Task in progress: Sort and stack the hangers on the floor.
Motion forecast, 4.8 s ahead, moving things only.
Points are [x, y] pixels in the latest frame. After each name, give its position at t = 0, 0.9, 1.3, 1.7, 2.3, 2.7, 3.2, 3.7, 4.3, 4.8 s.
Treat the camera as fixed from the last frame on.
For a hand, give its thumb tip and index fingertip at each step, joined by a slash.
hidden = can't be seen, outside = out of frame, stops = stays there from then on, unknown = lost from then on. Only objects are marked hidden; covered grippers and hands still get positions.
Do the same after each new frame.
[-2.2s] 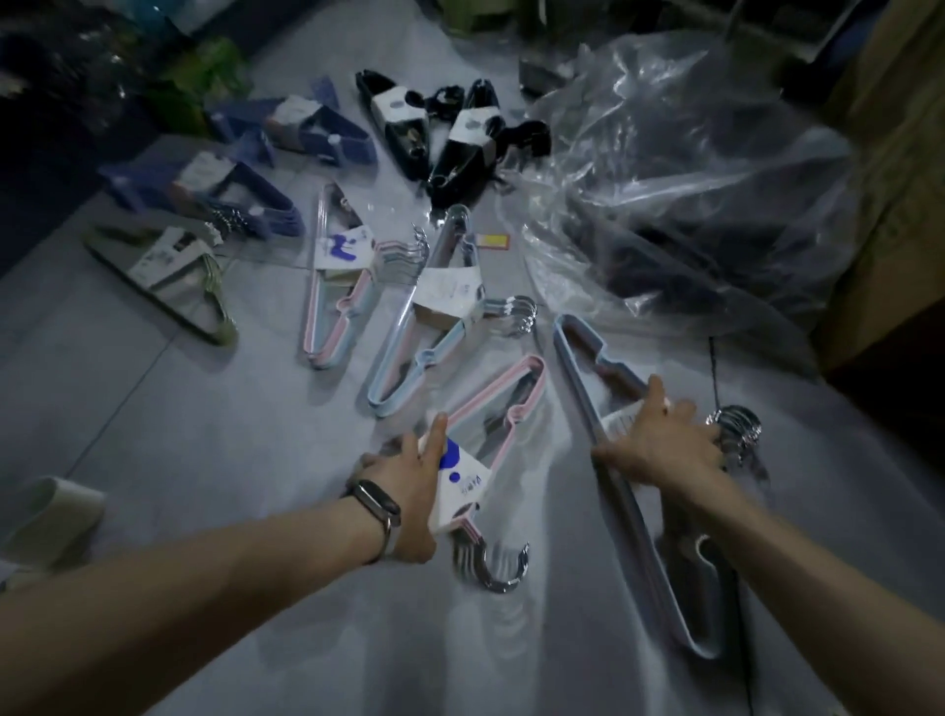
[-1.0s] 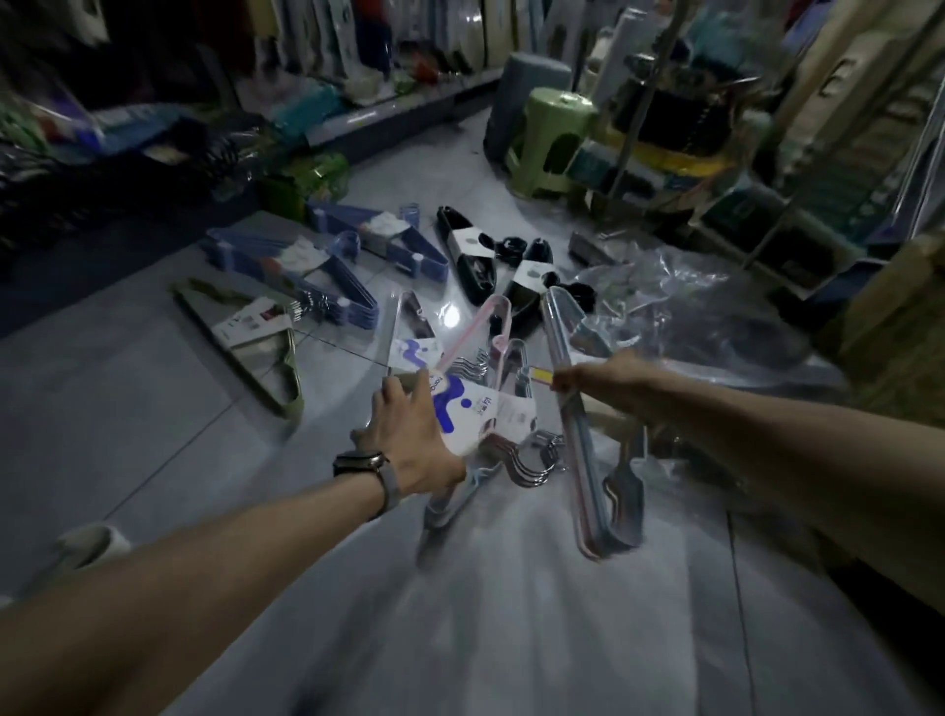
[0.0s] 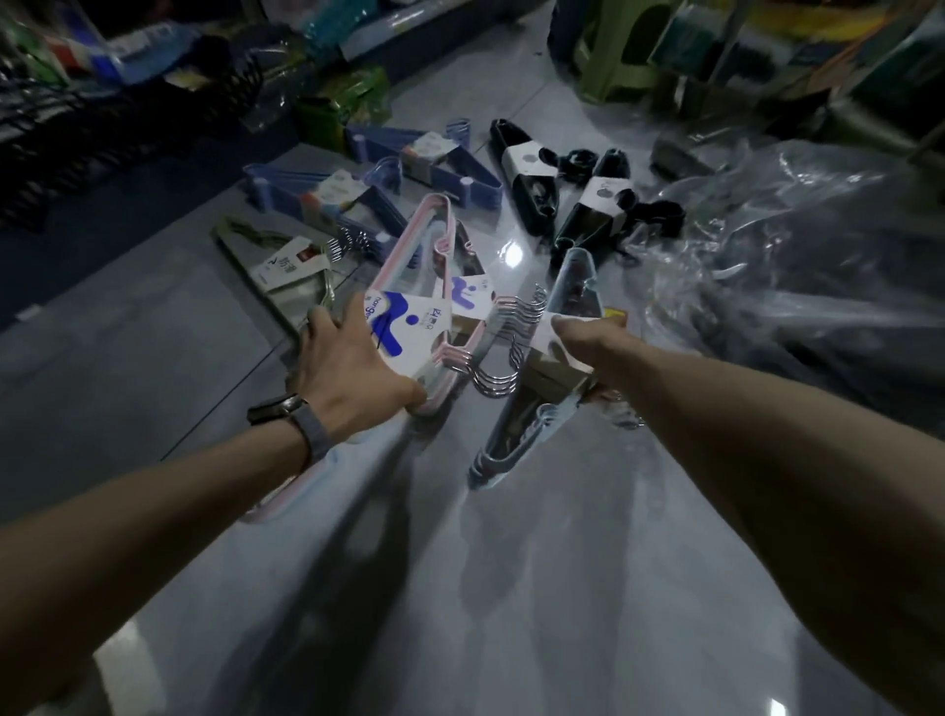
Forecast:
pink hanger bundle with blue-and-white label: [399, 332] [563, 286] [579, 311] [578, 330] [579, 332] [564, 340] stops
light blue hanger bundle: [555, 354] [555, 387] stops
pink hanger bundle with blue-and-white label: [467, 300] [467, 300] [467, 300] [467, 300] [467, 300] [467, 300] [467, 300] [463, 311] [441, 242] [588, 292]
left hand: [421, 399]/[370, 305] [611, 342]/[541, 267] [622, 351]/[554, 284] [610, 381]/[549, 304] [584, 408]/[548, 298] [494, 325]/[476, 334] [336, 260]/[296, 252] [359, 319]/[273, 279] [338, 323]/[255, 314] [339, 331]/[279, 322]
right hand: [543, 327]/[593, 335] [651, 314]/[652, 323] [672, 333]/[670, 337] [677, 342]/[667, 346] [667, 329]/[690, 322] [534, 278]/[554, 264] [459, 210]/[476, 201] [424, 267]/[484, 254] [399, 213]/[470, 210] [544, 269]/[636, 237]

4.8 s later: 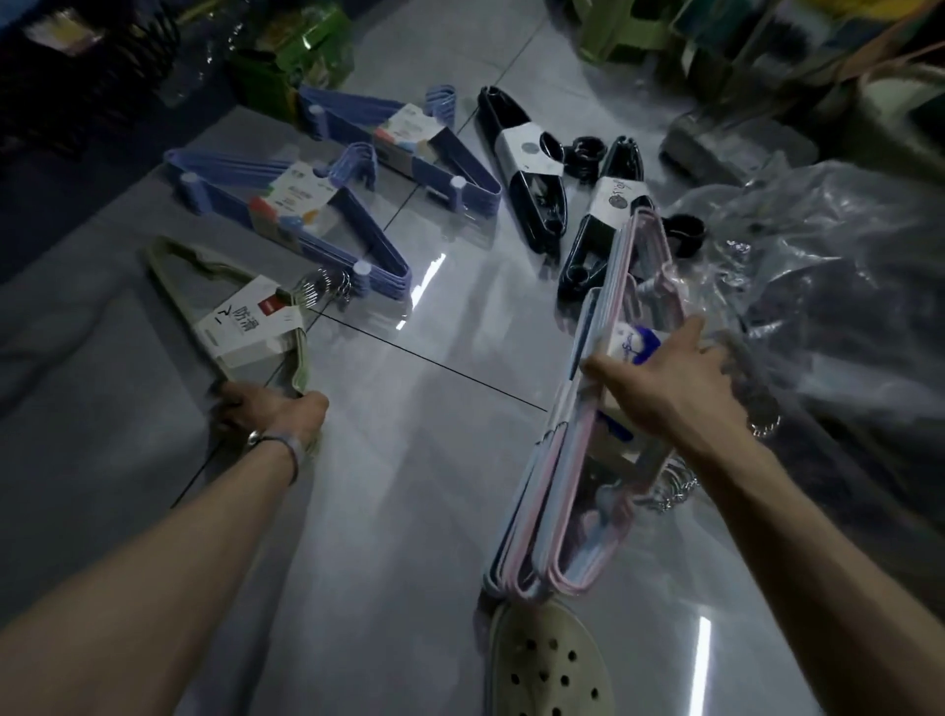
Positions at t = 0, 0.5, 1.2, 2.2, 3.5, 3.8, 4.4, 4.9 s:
pink hanger bundle with blue-and-white label: [623, 376] [603, 400] hidden hidden hidden hidden [613, 413] [613, 413]
olive green hanger bundle: [247, 326] [253, 332] outside hidden hidden hidden hidden hidden
left hand: [317, 408]/[237, 398] [325, 412]/[239, 401] outside unknown
right hand: [580, 363]/[686, 318] [561, 364]/[663, 313] outside/[122, 318] unknown

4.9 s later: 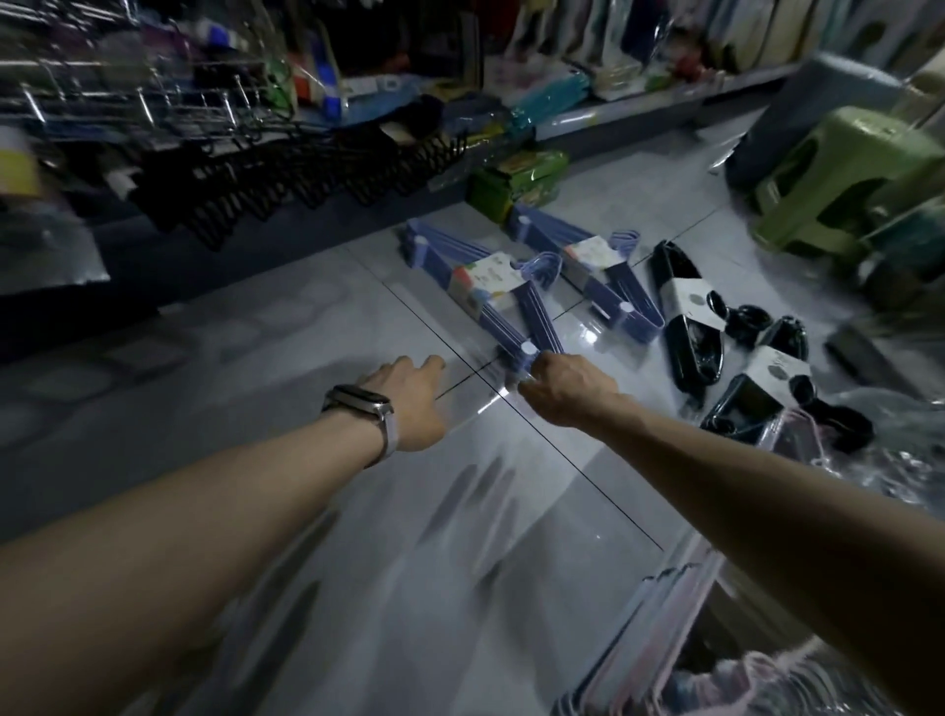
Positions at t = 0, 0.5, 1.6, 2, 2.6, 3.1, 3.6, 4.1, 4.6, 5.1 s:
periwinkle plastic hanger bundle: [487, 281] [487, 281] [492, 285] [506, 308] [515, 350] [507, 361] [488, 364] [488, 364] hidden hidden
periwinkle plastic hanger bundle: [591, 260] [591, 260] [594, 238] [595, 246] [566, 265] [540, 281] [529, 287] [546, 271] stops
left hand: [433, 411]/[435, 365] [472, 343]/[477, 308] [462, 298]/[521, 253] [508, 313]/[524, 267] [442, 312]/[436, 277] [450, 296]/[431, 270] [481, 256]/[484, 235] [638, 291]/[656, 297] [684, 361]/[688, 359] [689, 376]/[691, 378]
right hand: [526, 374]/[535, 378] [565, 340]/[578, 332] [587, 288]/[631, 253] [601, 304]/[618, 311] [609, 330]/[628, 299] [585, 332]/[596, 312] [565, 352]/[587, 313] [674, 325]/[704, 323] [718, 374]/[800, 381] [730, 386]/[814, 377]

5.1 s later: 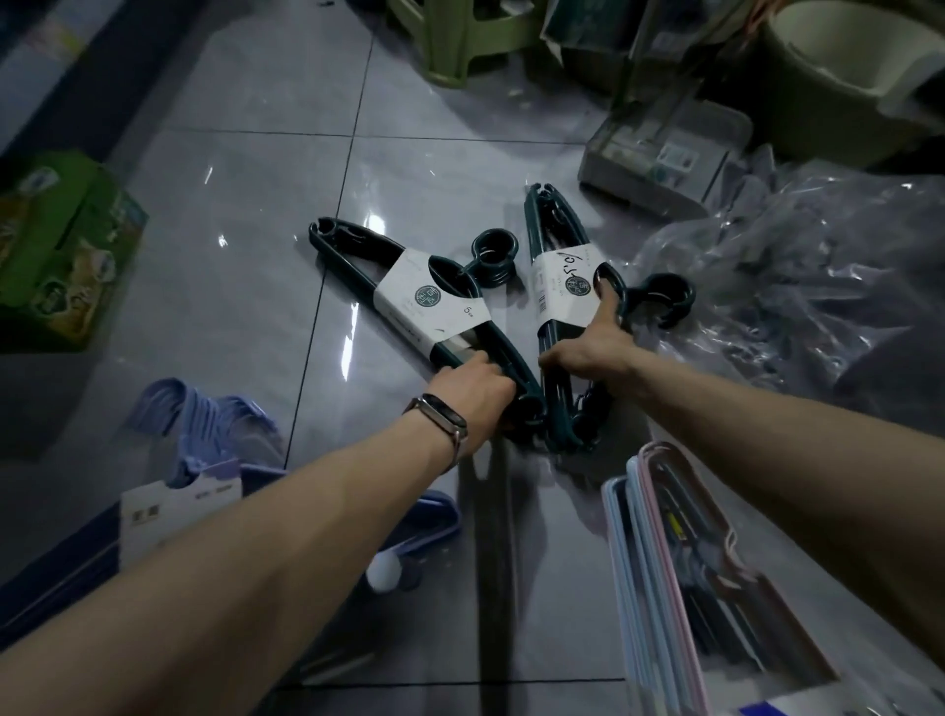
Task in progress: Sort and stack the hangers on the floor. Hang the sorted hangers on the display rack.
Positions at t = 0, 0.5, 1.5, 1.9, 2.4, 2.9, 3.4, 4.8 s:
dark green hanger bundle: [430, 301] [401, 320] [368, 333] [368, 336] hidden hidden hidden hidden
dark green hanger bundle: [570, 288] [551, 234] [387, 290] [386, 287] [388, 261] [388, 261] [388, 261] hidden
left hand: [500, 401]/[502, 394] [497, 421]/[498, 390] [429, 381]/[431, 373] [403, 428]/[395, 411] unknown
right hand: [546, 364]/[612, 279] [536, 319]/[596, 234] [436, 389]/[442, 272] [458, 407]/[480, 338] unknown

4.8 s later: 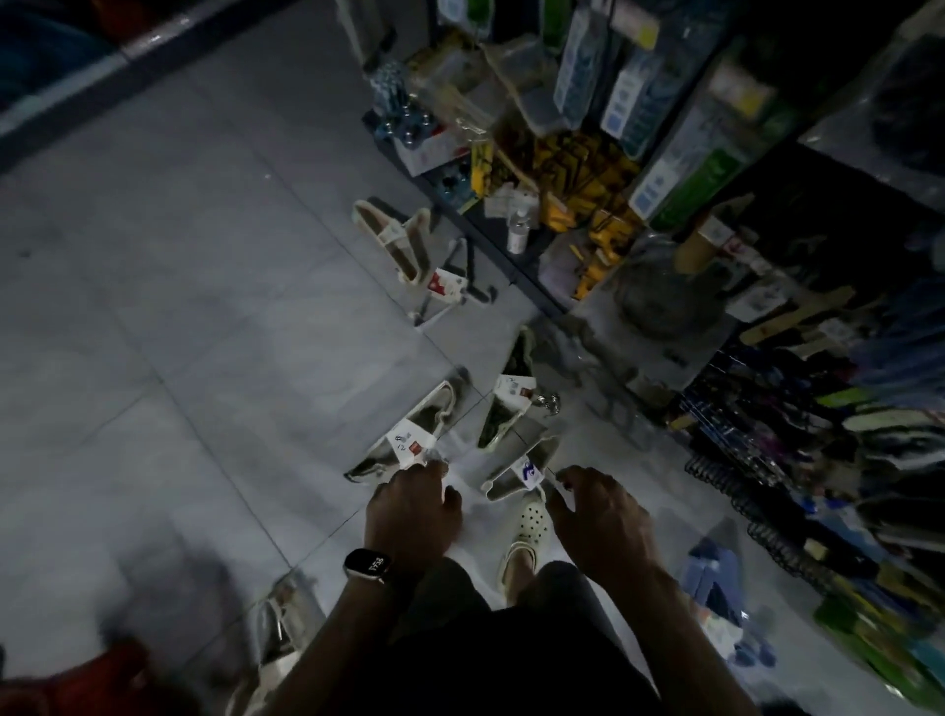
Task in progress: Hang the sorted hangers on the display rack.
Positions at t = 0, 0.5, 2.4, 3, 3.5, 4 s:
cream hanger bundle with red-and-white label: [409, 438] [409, 438] [331, 443] [321, 469] [336, 451] [342, 384]
cream hanger bundle with metal hooks: hidden hidden [388, 433] [398, 422] [409, 411] [466, 342]
left hand: [454, 482]/[449, 459] [461, 477]/[457, 475] [362, 448]/[322, 425] [341, 483]/[306, 453] [364, 463]/[316, 429] [384, 409]/[311, 351]
right hand: [548, 488]/[554, 470] [513, 481]/[515, 468] [384, 432]/[406, 427] unknown

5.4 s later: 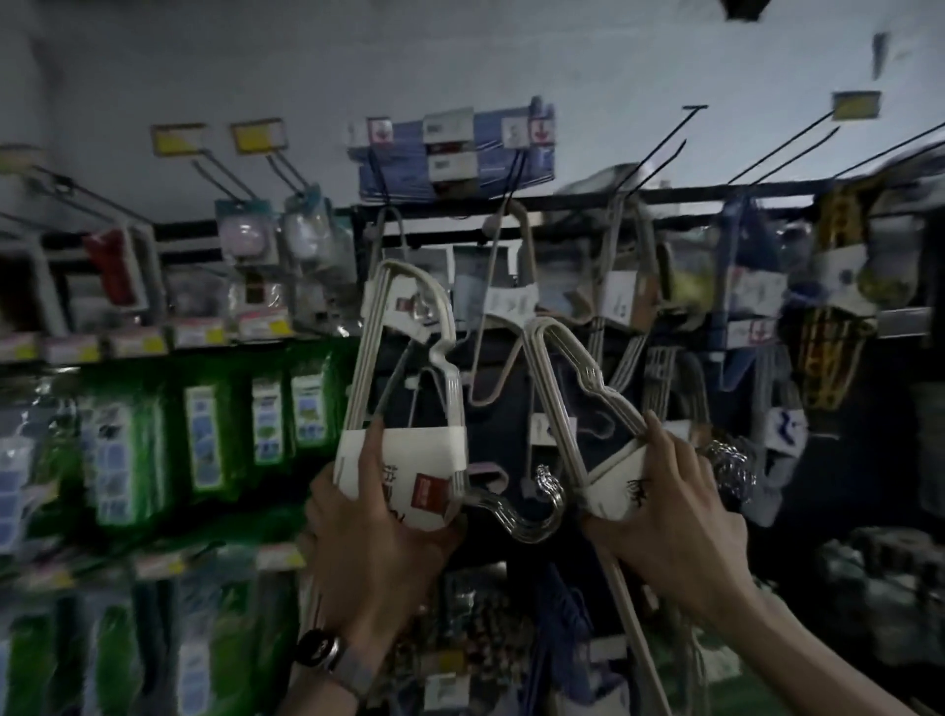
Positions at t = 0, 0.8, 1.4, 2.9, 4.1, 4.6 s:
cream hanger bundle with red-and-white label: [402, 475] [466, 377] [554, 307] [574, 324] [565, 343] [523, 354]
cream hanger bundle with metal hooks: [628, 480] [691, 382] [726, 283] [700, 246] [664, 273] [630, 287]
left hand: [477, 506]/[372, 416] [534, 423]/[449, 318] [613, 348]/[534, 247] [622, 367]/[547, 276] [607, 381]/[536, 292] [568, 384]/[494, 311]
right hand: [569, 521]/[651, 405] [631, 392]/[727, 302] [677, 284]/[763, 218] [672, 227]/[725, 211] [638, 260]/[700, 237] [605, 278]/[673, 247]

